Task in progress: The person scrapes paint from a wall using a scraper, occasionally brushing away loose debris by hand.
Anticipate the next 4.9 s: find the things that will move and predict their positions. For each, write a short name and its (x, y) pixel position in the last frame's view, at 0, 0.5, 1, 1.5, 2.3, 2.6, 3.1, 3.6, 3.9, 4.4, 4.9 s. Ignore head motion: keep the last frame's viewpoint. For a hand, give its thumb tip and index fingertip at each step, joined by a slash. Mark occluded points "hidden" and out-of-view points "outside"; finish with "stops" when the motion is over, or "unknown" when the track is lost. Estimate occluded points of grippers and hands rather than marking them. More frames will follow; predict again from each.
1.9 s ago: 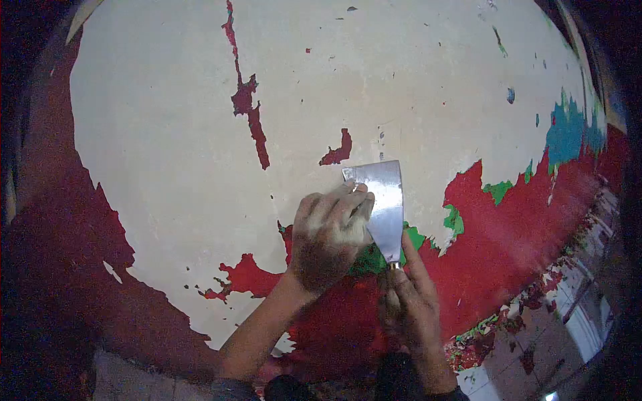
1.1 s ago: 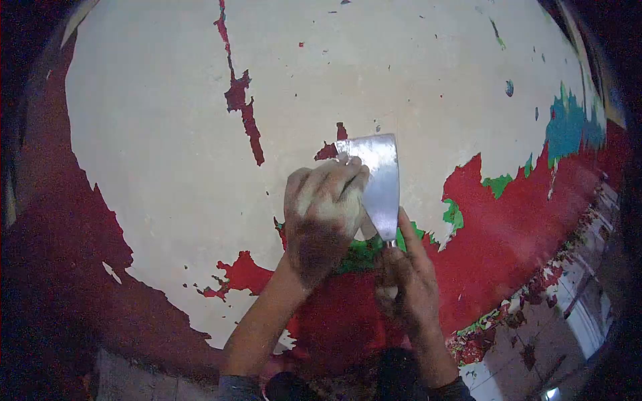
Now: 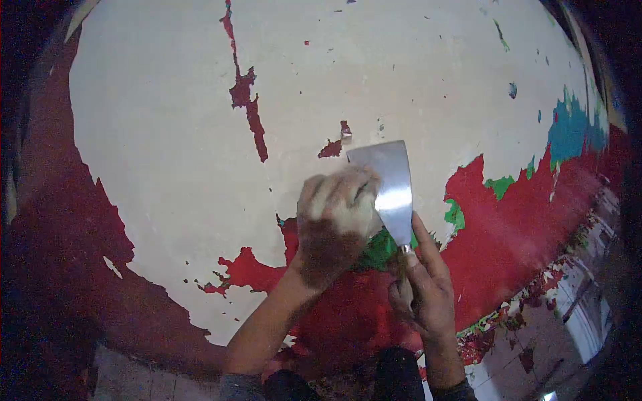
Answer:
wide metal paint scraper with wooden handle: (396, 215) (393, 200) (383, 223) (390, 221) (387, 212) (389, 208) (389, 202) (379, 209) (385, 223) (384, 223) (382, 217)
left hand: (365, 201)/(370, 180) (359, 178)/(365, 156) (359, 219)/(363, 189) (366, 214)/(365, 187) (364, 204)/(365, 179) (365, 203)/(364, 180) (357, 193)/(360, 175) (351, 198)/(354, 176) (360, 215)/(358, 189) (357, 215)/(357, 189) (351, 201)/(355, 181)
right hand: (408, 253)/(410, 217) (405, 242)/(406, 204) (391, 261)/(400, 226) (401, 266)/(405, 228) (401, 254)/(404, 220) (403, 251)/(406, 215) (404, 246)/(404, 208) (395, 252)/(400, 215) (399, 261)/(407, 225) (397, 265)/(403, 228) (394, 257)/(400, 216)

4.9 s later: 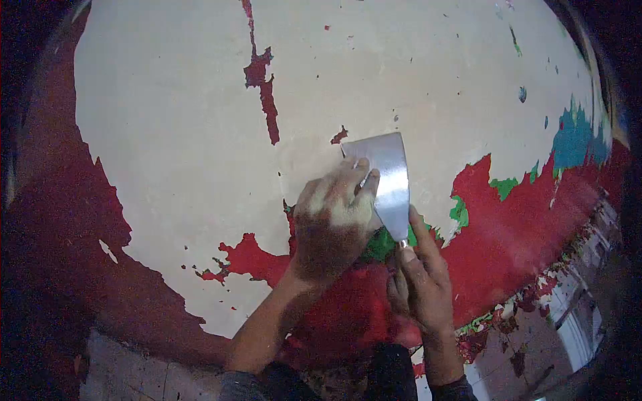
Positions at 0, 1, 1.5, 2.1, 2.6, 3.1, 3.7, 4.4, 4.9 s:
wide metal paint scraper with wooden handle: (393, 209) (385, 208) (381, 207) (385, 194) (385, 193) (337, 242) (330, 236) (320, 210) (317, 201)
left hand: (363, 190)/(367, 171) (356, 191)/(360, 171) (354, 196)/(358, 178) (357, 178)/(361, 158) (356, 175)/(360, 152) (308, 222)/(310, 202) (306, 225)/(306, 202) (297, 195)/(295, 177) (290, 179)/(291, 161)
right hand: (403, 249)/(410, 209) (398, 249)/(404, 211) (391, 250)/(399, 209) (394, 243)/(404, 204) (393, 241)/(402, 198) (341, 280)/(359, 238) (333, 284)/(357, 241) (324, 264)/(348, 221) (320, 258)/(346, 215)

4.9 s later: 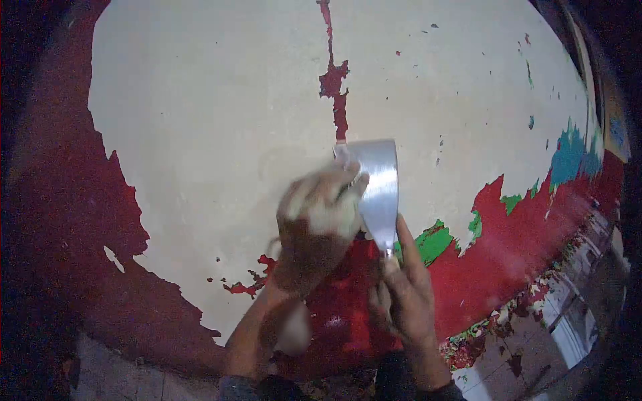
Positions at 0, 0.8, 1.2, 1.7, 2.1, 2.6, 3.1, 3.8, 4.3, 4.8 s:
wide metal paint scraper with wooden handle: (380, 219) (381, 204) (386, 217) (385, 209) (386, 216) (384, 218) (388, 209) (389, 206) (385, 193) (383, 189)
left hand: (353, 197)/(358, 179) (354, 184)/(358, 168) (357, 200)/(366, 176) (357, 186)/(364, 170) (354, 197)/(363, 177) (353, 191)/(360, 175) (357, 192)/(365, 170) (356, 181)/(361, 166) (352, 175)/(361, 151) (351, 163)/(358, 148)
right hand: (387, 271)/(397, 231) (386, 251)/(396, 211) (391, 259)/(398, 222) (392, 257)/(401, 216) (394, 264)/(401, 222) (386, 256)/(398, 215) (391, 251)/(404, 207) (392, 238)/(402, 196) stops

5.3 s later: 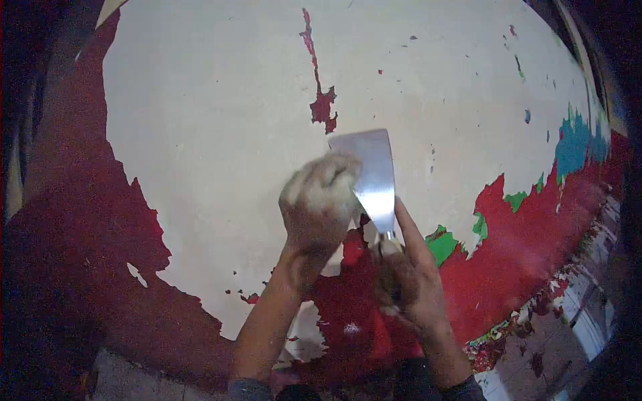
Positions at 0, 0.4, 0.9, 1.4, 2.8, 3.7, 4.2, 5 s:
wide metal paint scraper with wooden handle: (377, 203) (378, 188) (380, 203) (377, 195) (380, 179) (381, 203) (387, 190) (378, 185)
left hand: (349, 180)/(354, 164) (345, 167)/(347, 154) (345, 181)/(355, 157) (343, 168)/(348, 155) (349, 154)/(357, 138) (349, 179)/(358, 158) (347, 168)/(358, 145) (341, 162)/(351, 141)
right hand: (386, 247)/(393, 206) (391, 230)/(401, 190) (391, 247)/(399, 204) (389, 241)/(393, 197) (394, 220)/(400, 178) (396, 246)/(397, 201) (402, 235)/(405, 189) (394, 225)/(397, 180)

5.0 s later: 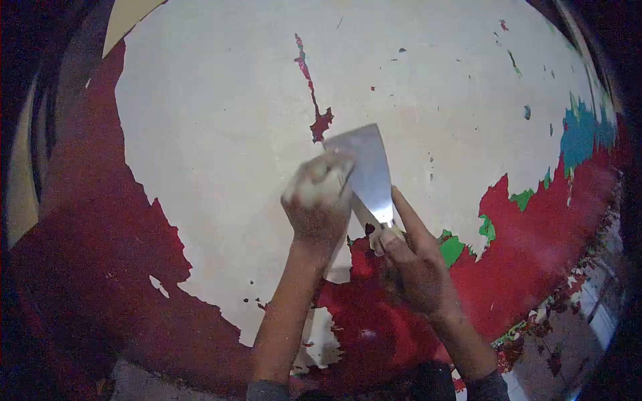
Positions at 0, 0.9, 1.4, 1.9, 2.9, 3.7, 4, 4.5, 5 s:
wide metal paint scraper with wooden handle: (375, 197) (373, 189) (372, 194) (371, 198) (375, 196) (366, 190) (362, 189) (362, 186) (367, 185)
left hand: (341, 178)/(348, 158) (337, 171)/(347, 153) (330, 172)/(339, 151) (337, 176)/(350, 160) (339, 173)/(349, 154) (330, 168)/(338, 149) (327, 164)/(339, 145) (325, 160)/(337, 143) (332, 158)/(345, 142)
right hand: (390, 234)/(394, 191) (385, 229)/(389, 185) (381, 239)/(385, 189) (383, 238)/(390, 196) (381, 234)/(388, 189) (378, 230)/(382, 186) (373, 231)/(379, 185) (371, 232)/(381, 187) (378, 232)/(387, 183)

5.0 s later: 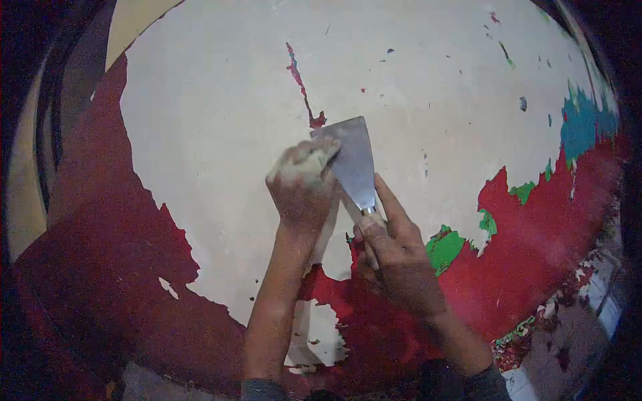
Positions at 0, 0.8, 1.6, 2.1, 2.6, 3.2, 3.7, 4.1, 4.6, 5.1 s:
wide metal paint scraper with wooden handle: (359, 183) (368, 182) (376, 183) (377, 181) (383, 175) (368, 153) (372, 164) (375, 177) stops
left hand: (326, 160)/(337, 144) (331, 163)/(344, 146) (335, 157)/(345, 139) (346, 171)/(349, 144) (351, 164)/(352, 137) (344, 152)/(343, 128) (343, 159)/(342, 134) (343, 163)/(342, 141) (340, 168)/(339, 141) (336, 164)/(339, 139)
right hand: (369, 227)/(378, 181) (376, 223)/(383, 182) (385, 220)/(391, 178) (388, 221)/(394, 176) (396, 213)/(399, 170) (382, 194)/(379, 156) (389, 202)/(386, 164) (392, 213)/(391, 176) stops

